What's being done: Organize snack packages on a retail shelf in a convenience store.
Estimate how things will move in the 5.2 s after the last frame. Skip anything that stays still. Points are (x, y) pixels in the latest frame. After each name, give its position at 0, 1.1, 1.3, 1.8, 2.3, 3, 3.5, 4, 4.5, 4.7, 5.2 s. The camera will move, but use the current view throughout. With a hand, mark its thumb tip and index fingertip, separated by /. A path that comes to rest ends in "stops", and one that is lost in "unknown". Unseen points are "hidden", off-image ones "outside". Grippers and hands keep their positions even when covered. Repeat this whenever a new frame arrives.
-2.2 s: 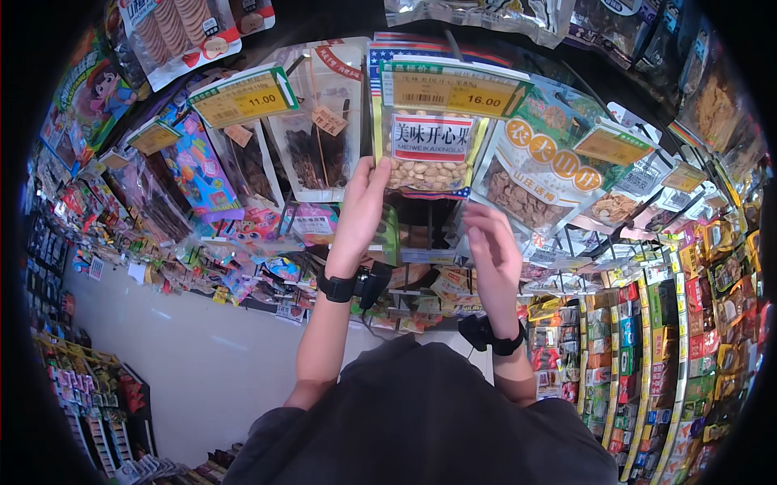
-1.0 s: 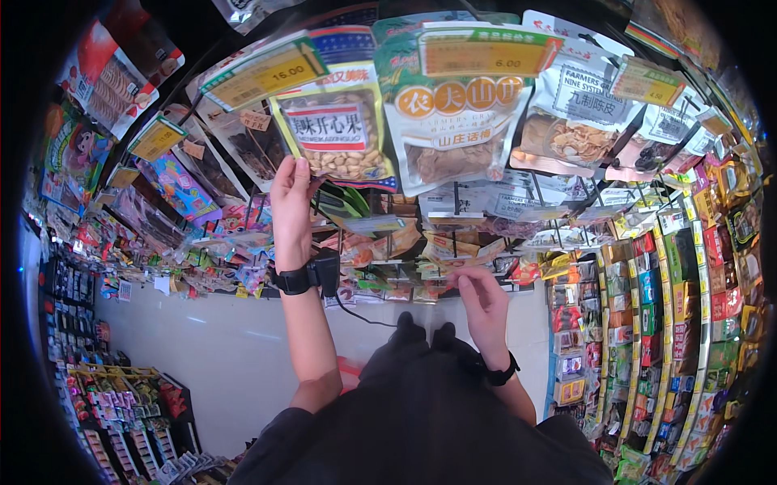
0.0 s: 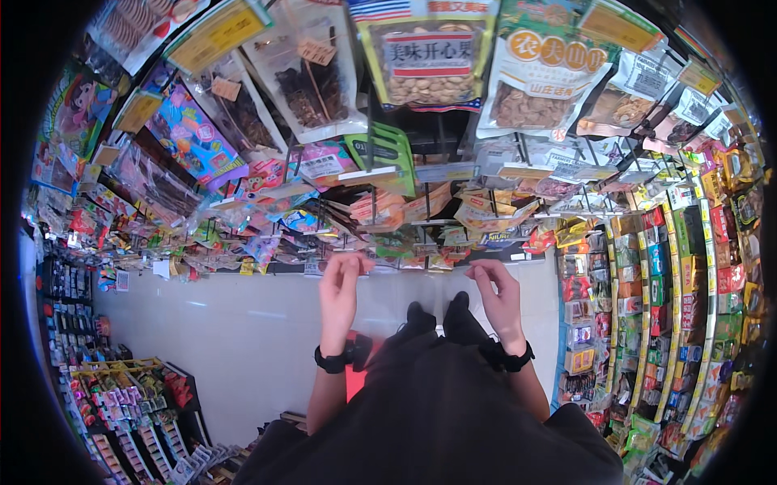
green dried mango pouch: (382, 161) (373, 163) (375, 160) (374, 162) (378, 180) (386, 226) (405, 272) (417, 271) (392, 251) (397, 246) (445, 247)
left hand: (352, 255)/(361, 256) (359, 240)/(366, 239) (356, 241)/(365, 240) (365, 233)/(372, 231) (363, 185)/(363, 194) (358, 230)/(364, 240) (373, 266)/(379, 281) (391, 288)/(393, 265) (379, 278)/(374, 262) (399, 284)/(388, 260) (414, 279)/(404, 232)
right hand: (477, 267)/(473, 261) (399, 170)/(413, 153) (398, 173)/(413, 156) (387, 173)/(407, 149) (395, 183)/(405, 167) (405, 228)/(406, 214) (436, 272)/(437, 264) (451, 264)/(454, 260) (444, 274)/(450, 239) (425, 308)/(436, 237) (455, 298)/(438, 264)

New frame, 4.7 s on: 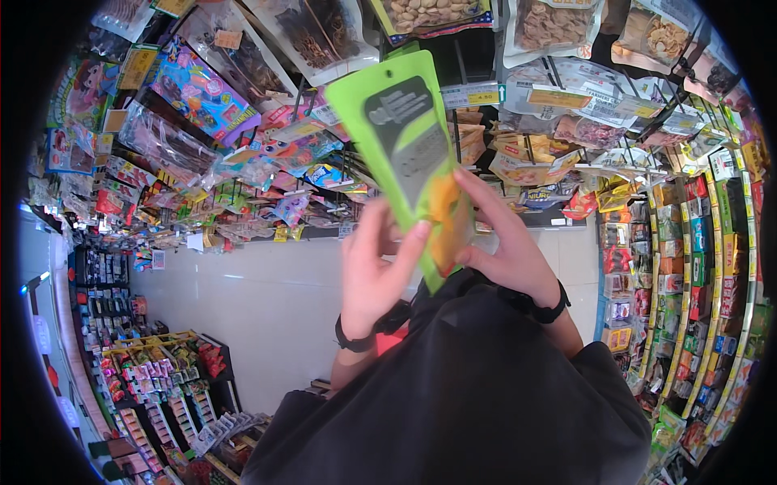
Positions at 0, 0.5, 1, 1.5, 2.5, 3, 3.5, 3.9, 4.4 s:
green dried mango pouch: (410, 170) (463, 177) (438, 175) (435, 176) (439, 179) (438, 170) (466, 182) (454, 184) (459, 180)
left hand: (418, 222)/(406, 195) (439, 221)/(424, 162) (412, 225)/(384, 167) (407, 219)/(389, 171) (413, 220)/(399, 178) (430, 222)/(412, 179) (436, 219)/(420, 172) (435, 233)/(428, 204) (439, 229)/(433, 205)
right hand: (450, 254)/(462, 169) (485, 242)/(466, 204) (488, 210)/(481, 205) (483, 208)/(475, 203) (489, 206)/(483, 207) (460, 235)/(471, 169) (479, 235)/(477, 200) (479, 234)/(475, 201) (486, 230)/(486, 198)

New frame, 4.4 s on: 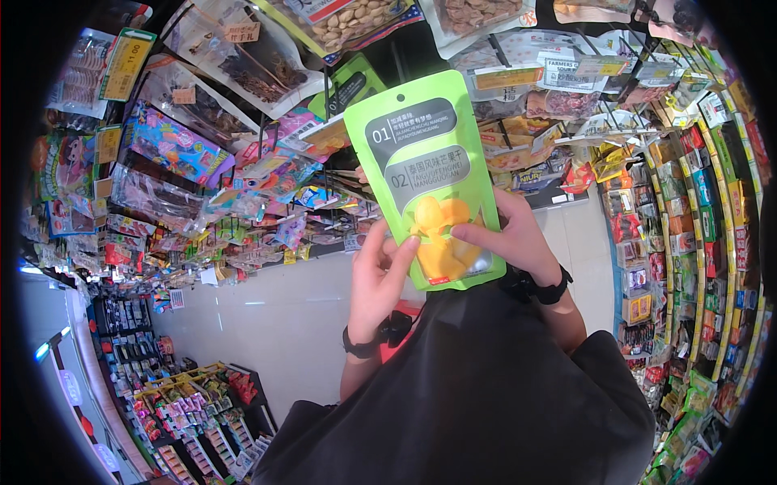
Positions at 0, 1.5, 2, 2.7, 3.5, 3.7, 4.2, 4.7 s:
green dried mango pouch: (430, 182) (301, 466) (320, 411) (378, 369) (384, 366) stops
left hand: (412, 236)/(404, 212) (361, 442)/(353, 434) (373, 398)/(371, 399) (415, 355)/(418, 360) (419, 357)/(427, 360) (432, 362)/(439, 361) (404, 388)/(411, 383) (372, 408)/(376, 402)
right hand: (457, 230)/(455, 197) (366, 412)/(366, 407) (368, 370)/(372, 365) (412, 346)/(412, 336) (411, 340)/(410, 331) (419, 331)/(423, 325) (417, 322)/(421, 318) (401, 310)/(401, 307)

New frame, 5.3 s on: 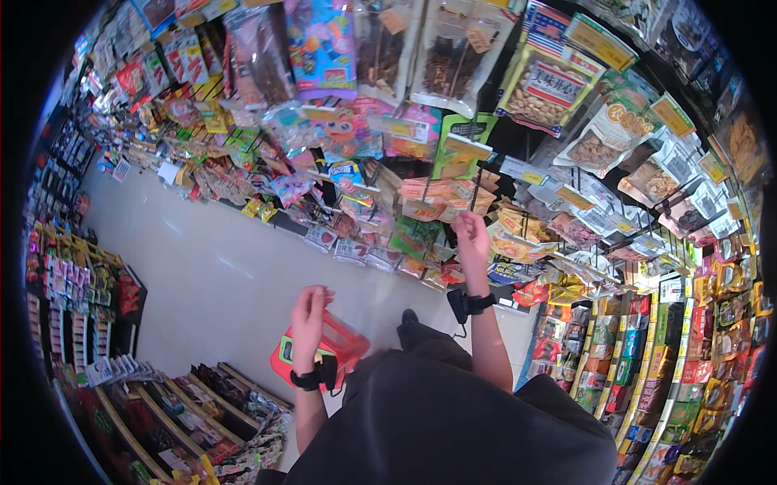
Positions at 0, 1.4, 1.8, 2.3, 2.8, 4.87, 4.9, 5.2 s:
green dried mango pouch: (460, 148) (448, 172) (451, 185) (446, 203) (429, 242) (406, 236) (413, 234) (457, 235)
left hand: (317, 286)/(326, 286) (428, 183)/(428, 185) (423, 196)/(422, 196) (412, 218)/(412, 217) (394, 263)/(398, 266) (387, 273)/(380, 268) (395, 272)/(386, 266) (433, 281)/(433, 259)
right hand: (457, 218)/(459, 211) (459, 190)/(459, 186) (464, 198)/(466, 197) (460, 217)/(464, 214) (447, 249)/(452, 250) (430, 267)/(425, 241) (427, 273)/(424, 241) (432, 292)/(425, 243)

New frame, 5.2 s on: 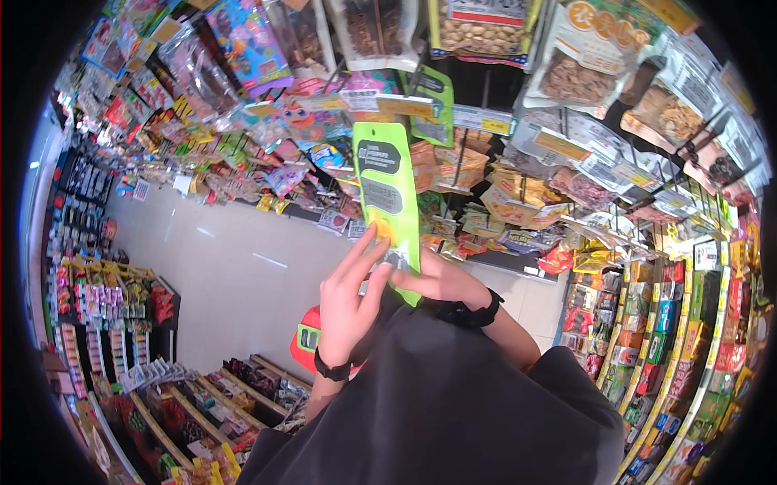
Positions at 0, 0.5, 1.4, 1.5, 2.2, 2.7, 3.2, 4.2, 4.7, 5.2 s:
green dried mango pouch: (388, 211) (384, 206) (369, 228) (369, 229) (330, 223) (379, 200) (377, 222) (360, 237) (359, 239) (336, 261)
left hand: (386, 264)/(384, 239) (383, 251)/(368, 224) (366, 268)/(359, 255) (367, 267)/(360, 256) (345, 262)/(335, 259) (386, 270)/(369, 247) (366, 269)/(360, 255) (347, 268)/(338, 263) (347, 270)/(340, 266) (330, 291)/(323, 288)
right hand: (388, 277)/(382, 221) (406, 251)/(401, 221) (406, 242)/(408, 241) (408, 240)/(409, 239) (391, 237)/(385, 224) (385, 269)/(385, 217) (389, 258)/(385, 243) (392, 265)/(386, 251) (396, 259)/(389, 248) (368, 269)/(364, 265)

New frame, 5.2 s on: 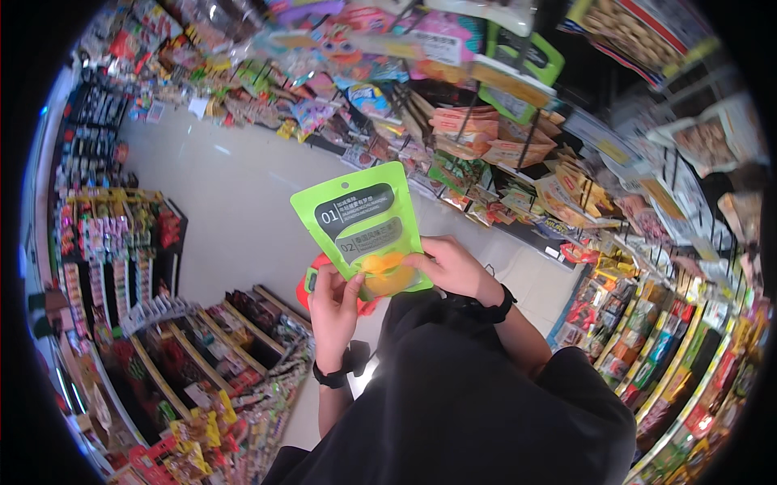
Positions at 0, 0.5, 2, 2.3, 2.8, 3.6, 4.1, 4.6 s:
green dried mango pouch: (368, 236) (278, 296) (322, 294) (318, 293) (322, 300) stops
left hand: (357, 273)/(349, 267) (307, 322)/(299, 319) (339, 301)/(341, 304) (333, 300)/(341, 303) (339, 314)/(345, 316) (341, 344)/(346, 346) (331, 319)/(335, 320) (402, 244)/(403, 242)
right hand: (406, 256)/(401, 249) (334, 294)/(334, 286) (339, 289)/(349, 285) (337, 288)/(350, 283) (352, 294)/(361, 290) (394, 288)/(399, 292) (426, 246)/(426, 248) (478, 207)/(477, 207)

